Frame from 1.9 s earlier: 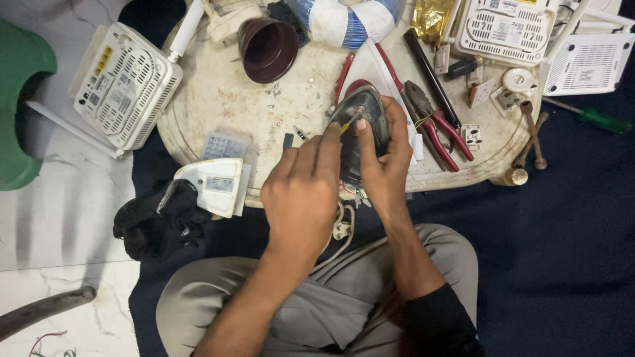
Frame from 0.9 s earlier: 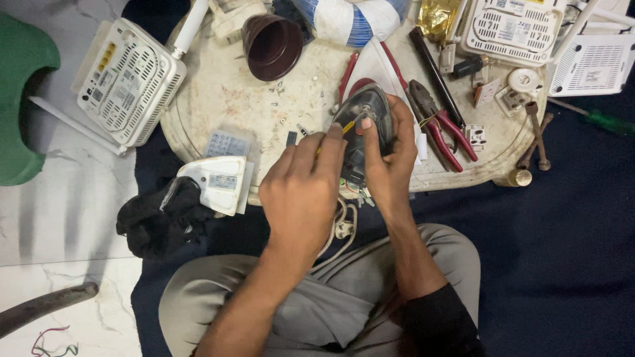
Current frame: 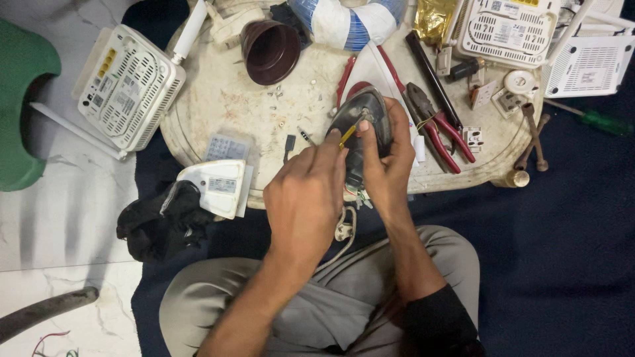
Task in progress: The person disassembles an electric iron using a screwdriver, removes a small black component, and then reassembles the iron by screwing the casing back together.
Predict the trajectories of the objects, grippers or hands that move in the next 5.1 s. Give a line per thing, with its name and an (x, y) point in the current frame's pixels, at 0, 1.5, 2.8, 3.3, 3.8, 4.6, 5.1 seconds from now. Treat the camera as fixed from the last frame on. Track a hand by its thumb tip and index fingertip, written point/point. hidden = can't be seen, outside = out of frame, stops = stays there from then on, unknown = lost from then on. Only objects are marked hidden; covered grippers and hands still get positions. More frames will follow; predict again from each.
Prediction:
yellow screwdriver: (344, 138) (351, 136) (336, 141) (337, 143) (338, 126) (339, 123) (362, 124)
left hand: (343, 153)/(333, 132) (346, 156)/(346, 135) (349, 148)/(340, 145) (354, 148)/(342, 144) (354, 128)/(352, 107) (360, 127)/(355, 116) (357, 137)/(349, 120)

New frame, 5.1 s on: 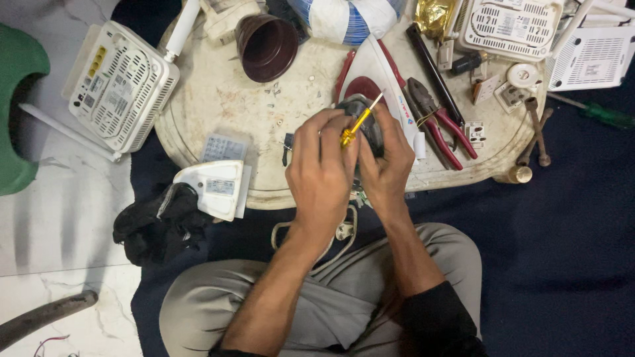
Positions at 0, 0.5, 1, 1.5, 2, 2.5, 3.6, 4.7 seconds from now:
yellow screwdriver: (359, 121) (356, 120) (347, 121) (351, 122) (341, 123) (342, 123) (344, 122) (348, 121)

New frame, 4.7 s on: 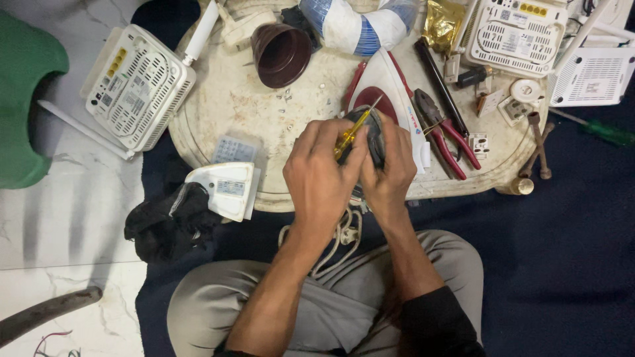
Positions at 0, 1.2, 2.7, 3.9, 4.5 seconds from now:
left hand: (363, 133)/(348, 125) (358, 134)/(349, 122) (362, 126)/(351, 113) (361, 131)/(351, 117) (360, 129)/(350, 119)
right hand: (366, 141)/(382, 112) (364, 138)/(385, 112) (367, 128)/(384, 104) (361, 136)/(381, 109) (362, 135)/(381, 108)

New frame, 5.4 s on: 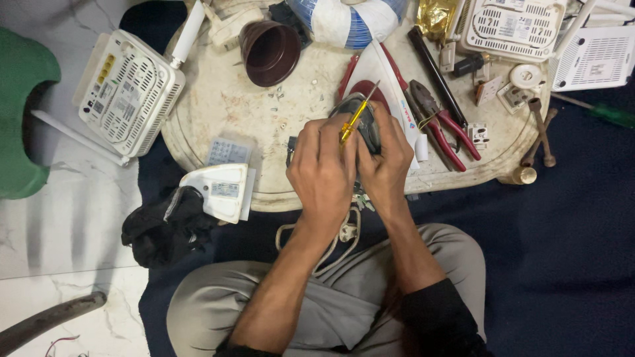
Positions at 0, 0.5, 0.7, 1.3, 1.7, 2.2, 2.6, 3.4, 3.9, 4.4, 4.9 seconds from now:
yellow screwdriver: (357, 115) (346, 119) (344, 121) (336, 122) (341, 122) (340, 119) (343, 117) (330, 126) (335, 145) stops
left hand: (352, 131)/(345, 116) (354, 124)/(341, 120) (358, 125)/(340, 117) (349, 124)/(336, 119) (351, 124)/(339, 117) (349, 124)/(336, 118) (351, 126)/(336, 117) (334, 138)/(327, 118) (338, 148)/(324, 143) stops

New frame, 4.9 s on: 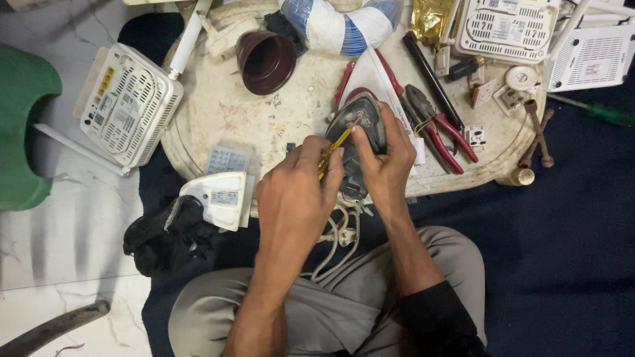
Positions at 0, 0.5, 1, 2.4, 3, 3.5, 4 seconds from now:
yellow screwdriver: (333, 147) (339, 142) (344, 140) (339, 141) (337, 139) (339, 141) (345, 141)

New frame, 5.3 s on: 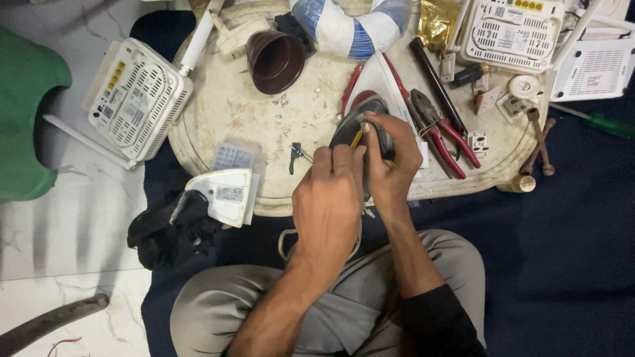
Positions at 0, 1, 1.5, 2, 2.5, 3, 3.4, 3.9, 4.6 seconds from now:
grey iron base: (360, 145) (359, 146) (359, 147) (361, 148) (360, 151) (356, 150) (366, 142) (360, 133) (331, 130)
yellow screwdriver: (354, 142) (349, 144) (352, 144) (348, 150) (326, 126) (328, 130) (325, 138) (316, 136) (288, 141)
left hand: (363, 155)/(348, 162) (355, 155)/(340, 159) (353, 149)/(341, 162) (356, 156)/(338, 153) (347, 140)/(326, 129) (333, 134)/(329, 132) (342, 143)/(331, 139) (334, 142)/(324, 138) (309, 145)/(296, 145)
right hand: (369, 129)/(373, 118) (366, 130)/(376, 113) (367, 131)/(374, 120) (367, 132)/(381, 117) (368, 129)/(395, 107) (356, 149)/(378, 106) (375, 137)/(396, 103) (367, 134)/(385, 103) (352, 153)/(366, 118)

